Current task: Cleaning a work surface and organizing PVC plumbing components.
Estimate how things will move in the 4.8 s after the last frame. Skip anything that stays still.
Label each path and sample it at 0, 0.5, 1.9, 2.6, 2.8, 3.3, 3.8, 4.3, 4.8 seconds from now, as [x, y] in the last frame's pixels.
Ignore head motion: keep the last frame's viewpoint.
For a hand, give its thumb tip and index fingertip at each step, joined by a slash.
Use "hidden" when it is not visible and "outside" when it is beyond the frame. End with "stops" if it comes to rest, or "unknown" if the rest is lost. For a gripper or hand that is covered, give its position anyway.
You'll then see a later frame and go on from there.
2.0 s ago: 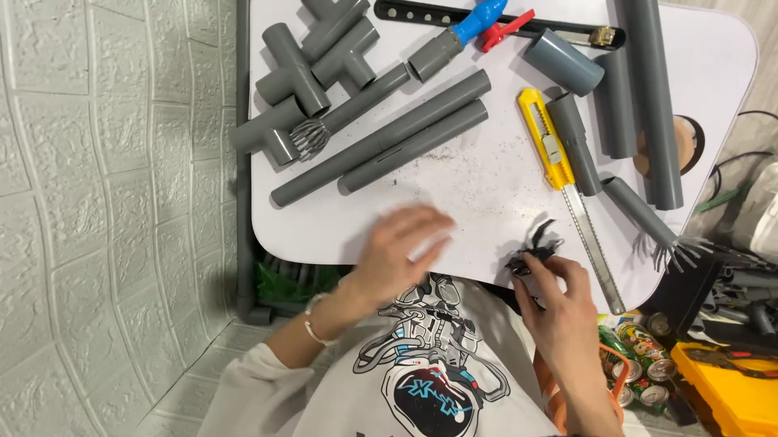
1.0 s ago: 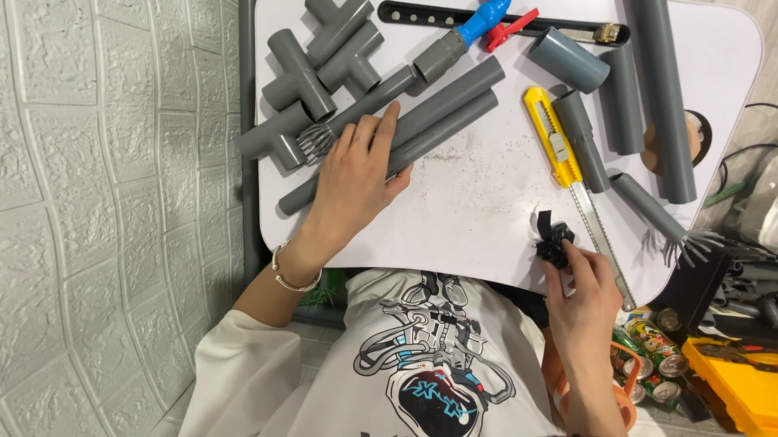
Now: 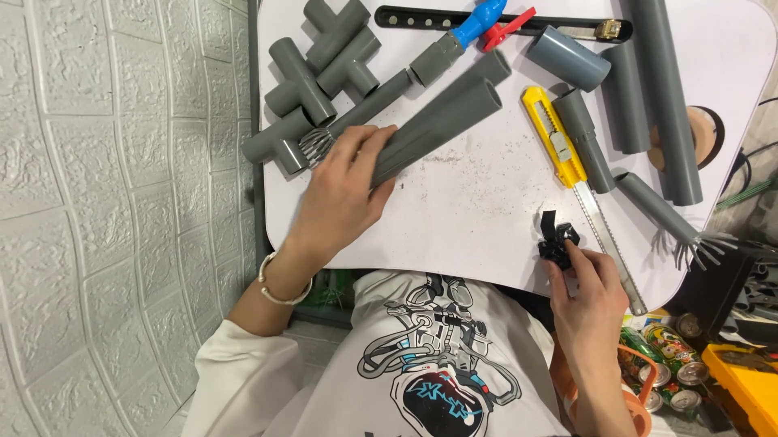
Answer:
crumpled black rag: [557, 240] [556, 237] [529, 201] [481, 163] [516, 182] [515, 203] [496, 186] [510, 241] [484, 256]
pair of long gray PVC pipes: [407, 141] [260, 219] [191, 262] [190, 265] [187, 263] [183, 261] [170, 272] stops
left hand: [389, 175]/[390, 130] [340, 207]/[336, 172] [274, 248]/[235, 217] [267, 256]/[230, 224] [253, 258]/[215, 225] [249, 256]/[213, 224] [239, 264]/[201, 235] [242, 260]/[208, 229] [243, 264]/[213, 229]
right hand: [553, 264]/[570, 243] [553, 262]/[569, 240] [539, 238]/[537, 212] [484, 192]/[476, 173] [527, 215]/[518, 190] [504, 217]/[509, 203] [494, 202]/[499, 180] [500, 277]/[505, 243] [476, 279]/[471, 261]

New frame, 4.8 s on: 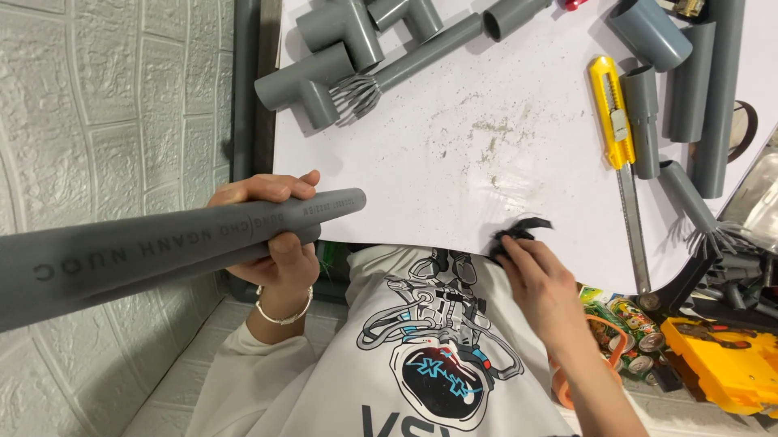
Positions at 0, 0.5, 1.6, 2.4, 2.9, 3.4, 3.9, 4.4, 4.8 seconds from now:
crumpled black rag: [514, 235] [448, 194] [442, 204] [416, 161] [538, 240] [481, 157] [505, 231] [494, 170] [556, 206]
pair of long gray PVC pipes: [194, 244] [166, 253] [156, 250] [147, 246] [182, 225] [196, 225] [203, 217] [187, 225] [212, 213]
left hand: [286, 239]/[242, 193] [260, 245]/[229, 199] [261, 239]/[242, 196] [261, 233]/[247, 195] [273, 221]/[249, 180] [286, 224]/[253, 183] [285, 218]/[248, 180] [266, 221]/[228, 183] [285, 215]/[244, 175]
right hand: [502, 258]/[501, 240] [433, 216]/[436, 201] [433, 211]/[438, 202] [421, 161]/[422, 159] [532, 249]/[531, 241] [479, 168]/[475, 163] [496, 245]/[492, 238] [484, 176]/[481, 171] [554, 217]/[550, 207]

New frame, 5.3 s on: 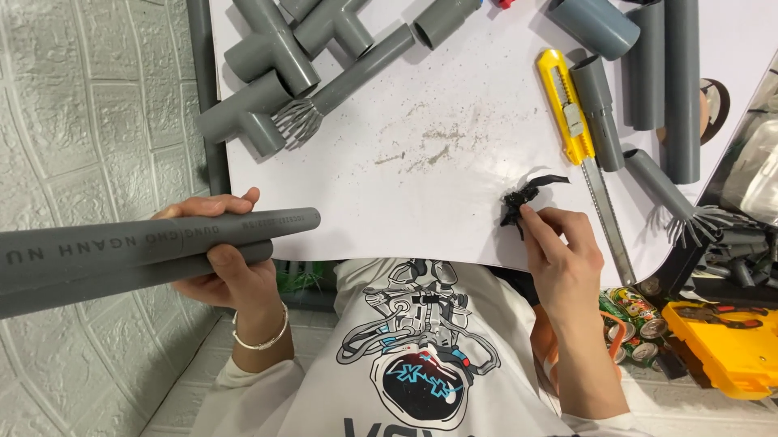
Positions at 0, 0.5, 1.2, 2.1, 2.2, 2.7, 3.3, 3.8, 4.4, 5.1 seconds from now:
crumpled black rag: [521, 200] [512, 192] [555, 202] [471, 160] [441, 140] [469, 230] [411, 153] [470, 202] [504, 154] [485, 115]
pair of long gray PVC pipes: [164, 251] [167, 249] [165, 251] [157, 252] [143, 263] [109, 265] [74, 282] [71, 262] [94, 253] [124, 237]
left hand: [218, 250]/[178, 210] [218, 246]/[179, 208] [208, 243]/[166, 214] [214, 250]/[173, 210] [208, 260]/[165, 218] [200, 254]/[167, 218] [180, 266]/[160, 232] [177, 248]/[155, 217] [179, 244]/[163, 214] [189, 234]/[158, 200]
right hand: [535, 217]/[524, 208] [510, 207]/[506, 195] [560, 216]/[557, 203] [470, 180]/[465, 174] [448, 160]/[441, 156] [468, 248]/[464, 236] [416, 172]/[413, 163] [475, 222]/[472, 213] [505, 166]/[508, 159] [487, 146]/[484, 125]

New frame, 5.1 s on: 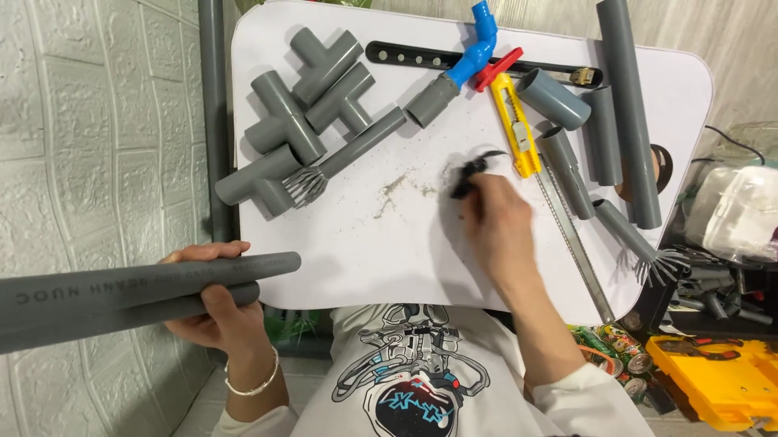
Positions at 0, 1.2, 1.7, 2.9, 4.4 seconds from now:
crumpled black rag: [470, 172] [442, 156] [485, 137] [389, 264] [288, 257]
pair of long gray PVC pipes: [152, 294] [137, 293] [134, 298] [101, 309] [79, 315]
left hand: [211, 288]/[182, 257] [212, 282]/[197, 253] [213, 284]/[192, 256] [190, 299]/[176, 274] [167, 308]/[141, 279]
right hand: [474, 199]/[470, 181] [446, 181]/[436, 168] [497, 157]/[489, 146] [393, 277]/[387, 275] [301, 250]/[315, 258]

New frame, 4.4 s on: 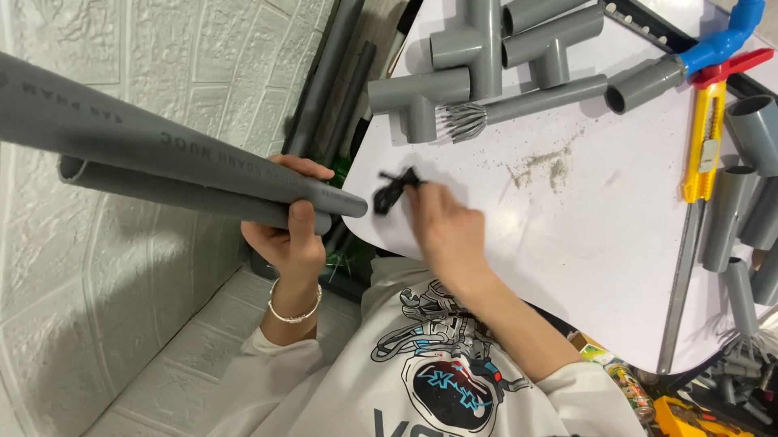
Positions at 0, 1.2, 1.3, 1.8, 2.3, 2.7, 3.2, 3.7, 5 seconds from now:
crumpled black rag: [395, 191] [665, 260] [665, 263] [609, 251] [598, 250] [592, 239] [588, 238] [592, 235] [593, 222]
pair of long gray PVC pipes: [194, 168] [566, 265] [563, 264] [545, 264] stops
bunch of gray PVC tees and a slit-ended pipe: [523, 68] [523, 68] [523, 68] [523, 68] [523, 68] [539, 47] outside [602, 1] [404, 216]
left hand: [301, 197]/[282, 155] [524, 253]/[561, 243] [532, 268]/[567, 245] [551, 228]/[559, 168] [517, 118]/outside [519, 109]/outside [574, 33]/outside [617, 29]/outside [398, 241]/[418, 192]
right hand: [410, 189]/[423, 203] [699, 270]/[705, 285] [693, 271]/[699, 286] [629, 258]/[634, 263] [616, 258]/[626, 260] [611, 245]/[623, 247] [608, 242]/[618, 244] [614, 239]/[624, 236] [601, 218]/[596, 216]

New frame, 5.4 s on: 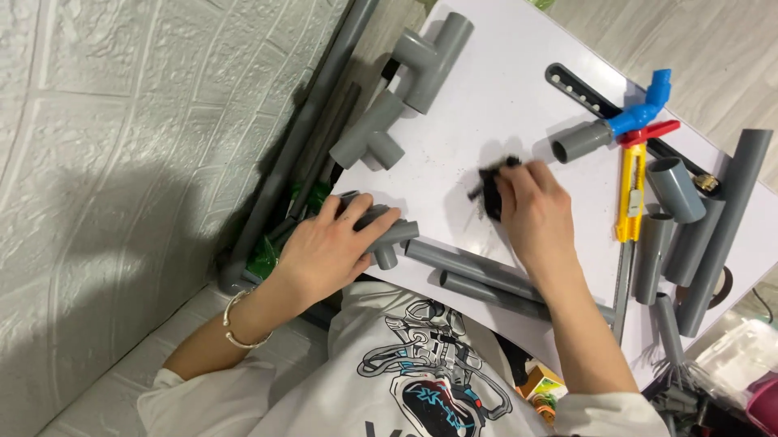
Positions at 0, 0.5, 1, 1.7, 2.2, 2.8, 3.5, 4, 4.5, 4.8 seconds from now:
crumpled black rag: [494, 185] [525, 198] [545, 228] [520, 240] [464, 210] [529, 233] [589, 216] [585, 215] [583, 192] [522, 144]
bunch of gray PVC tees and a slit-ended pipe: [374, 228] [377, 228] [386, 227] [394, 239] stops
blue faucet with red handle and gray socket: [620, 124] [620, 124] [620, 124] [620, 124] [620, 124] [620, 124] [616, 116] [617, 75] [566, 89] [457, 140]
left hand: [362, 252]/[394, 212] [370, 253]/[403, 206] [375, 257]/[411, 214] [404, 279]/[419, 225] [406, 274]/[423, 233] [408, 265]/[415, 223] [597, 134]/[581, 121] [587, 104]/[591, 87] [568, 128]/[546, 123] [481, 180]/[482, 154]
right hand: [503, 178]/[504, 174] [540, 189]/[536, 183] [557, 223]/[552, 217] [532, 236]/[529, 227] [477, 202]/[479, 200] [541, 224]/[540, 220] [605, 213]/[602, 201] [599, 213]/[597, 202] [595, 190]/[593, 180] [528, 159]/[529, 141]

